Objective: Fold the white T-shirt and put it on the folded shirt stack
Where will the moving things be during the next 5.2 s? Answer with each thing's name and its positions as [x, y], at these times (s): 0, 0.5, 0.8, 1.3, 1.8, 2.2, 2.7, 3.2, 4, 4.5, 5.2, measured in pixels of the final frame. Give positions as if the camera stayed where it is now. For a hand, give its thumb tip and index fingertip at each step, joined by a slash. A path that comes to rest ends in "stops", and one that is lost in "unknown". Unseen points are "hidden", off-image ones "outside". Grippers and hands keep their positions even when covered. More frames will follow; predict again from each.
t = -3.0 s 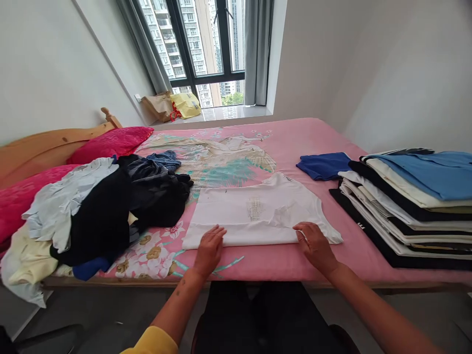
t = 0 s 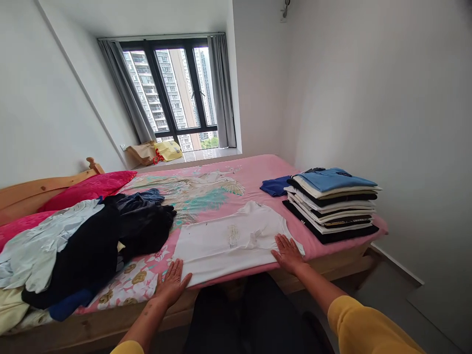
left hand: [189, 273]/[182, 261] [251, 250]/[259, 246] [261, 242]/[258, 231] [259, 244]/[258, 231] [215, 233]/[214, 226] [197, 226]/[194, 221] [189, 228]/[192, 226] [180, 242]/[185, 243] [177, 254]/[183, 253] [223, 245]/[224, 235] [261, 233]/[264, 217]
right hand: [273, 250]/[275, 237] [272, 239]/[268, 232] [269, 239]/[268, 229] [256, 240]/[255, 231] [247, 230]/[243, 225] [253, 211]/[256, 204] [250, 206]/[251, 205] [264, 217]/[262, 216] [275, 230]/[270, 231] [277, 231]/[272, 230] [274, 221]/[272, 221]

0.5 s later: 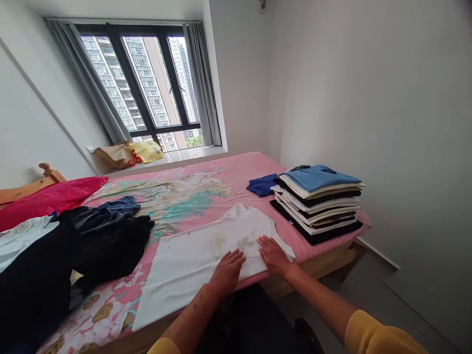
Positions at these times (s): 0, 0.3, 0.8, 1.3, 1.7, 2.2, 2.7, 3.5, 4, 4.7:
white T-shirt: [218, 254] [218, 254] [218, 254] [218, 254] [218, 254] [218, 254] [218, 260] [219, 264] [216, 263] [220, 253]
left hand: [237, 266]/[246, 259] [248, 253]/[245, 239] [246, 255]/[245, 240] [198, 246]/[197, 237] [178, 238]/[175, 232] [168, 242]/[172, 239] [155, 262]/[162, 263] [152, 277]/[160, 275] [207, 261]/[208, 248] [249, 242]/[251, 224]
right hand: [260, 249]/[256, 240] [258, 248]/[256, 235] [244, 250]/[243, 239] [234, 240]/[230, 234] [240, 216]/[243, 207] [237, 210]/[237, 209] [252, 223]/[249, 223] [263, 238]/[259, 238] [265, 239]/[261, 237] [262, 229]/[260, 229]

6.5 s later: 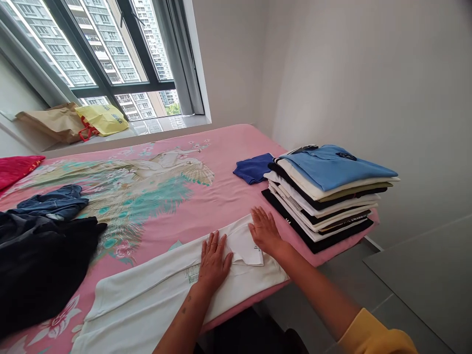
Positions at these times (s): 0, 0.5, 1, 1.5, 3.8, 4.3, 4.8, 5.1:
white T-shirt: [192, 284] [192, 284] [192, 284] [192, 284] [239, 257] stops
left hand: [229, 253]/[226, 236] [231, 255]/[226, 237] [188, 289]/[183, 264] outside/[77, 332] [261, 247]/[252, 230] [259, 249]/[252, 231] [246, 255]/[238, 236] [243, 254]/[233, 237]
right hand: [251, 225]/[252, 211] [243, 234]/[245, 218] [243, 246]/[245, 229] [214, 263]/[216, 241] unknown

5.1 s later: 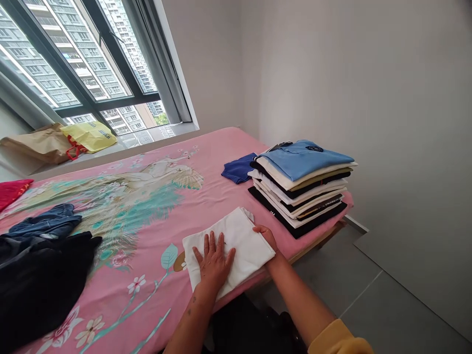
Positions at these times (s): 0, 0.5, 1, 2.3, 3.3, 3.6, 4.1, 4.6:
white T-shirt: [227, 252] [228, 253] [227, 253] [221, 265] [152, 211] [182, 253] [188, 295] [193, 285]
left hand: [231, 248]/[222, 234] [237, 256]/[224, 236] [234, 264]/[226, 242] [200, 311]/[188, 301] [132, 250]/[138, 238] [161, 305]/[171, 288] outside/[171, 347] [175, 304]/[162, 291]
right hand: [251, 230]/[237, 222] [259, 232]/[253, 222] [232, 235]/[232, 221] [195, 252]/[186, 246] [197, 204]/[194, 203] [225, 259]/[215, 259] [238, 298]/[227, 296] [208, 277]/[214, 256]

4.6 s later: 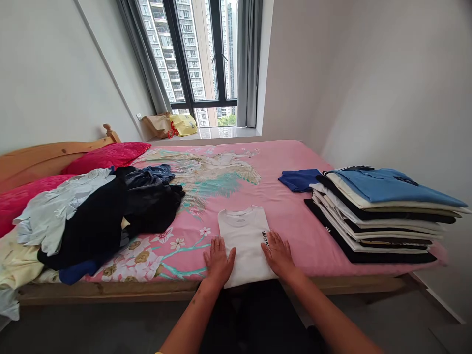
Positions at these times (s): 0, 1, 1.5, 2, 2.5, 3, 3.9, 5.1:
left hand: [234, 250]/[224, 239] [216, 217]/[217, 214] unknown
right hand: [262, 245]/[266, 233] [265, 216]/[262, 211] [266, 216]/[263, 213] [264, 209]/[260, 206] [262, 211]/[260, 207] [266, 207]/[266, 203] [263, 252]/[263, 238] [287, 271]/[286, 272]

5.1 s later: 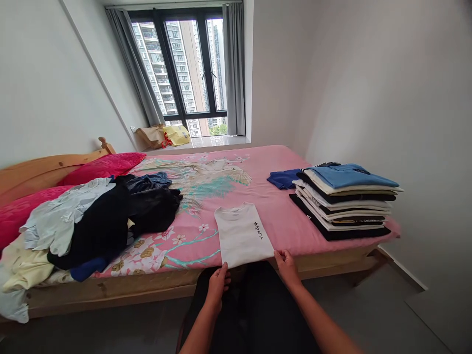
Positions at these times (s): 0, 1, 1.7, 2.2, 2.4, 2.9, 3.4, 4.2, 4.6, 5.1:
white T-shirt: [243, 235] [250, 242] [251, 244] [253, 253] [252, 267] [238, 198] [240, 219] stops
left hand: [227, 262]/[229, 269] [249, 273]/[250, 277] [225, 234]/[226, 235] [241, 268]/[245, 265] [225, 258]/[233, 261] [220, 209]/[219, 208] [215, 238]/[216, 235] [233, 222]/[230, 214] [233, 215]/[228, 208] [229, 206]/[225, 200]
right hand: [275, 249]/[275, 252] [276, 243]/[278, 241] [277, 251]/[278, 251] [282, 252]/[280, 254] [280, 239]/[272, 242] [259, 202]/[257, 204] [265, 230]/[265, 233] [247, 218]/[249, 210] [247, 212]/[250, 205] [247, 203]/[251, 197]

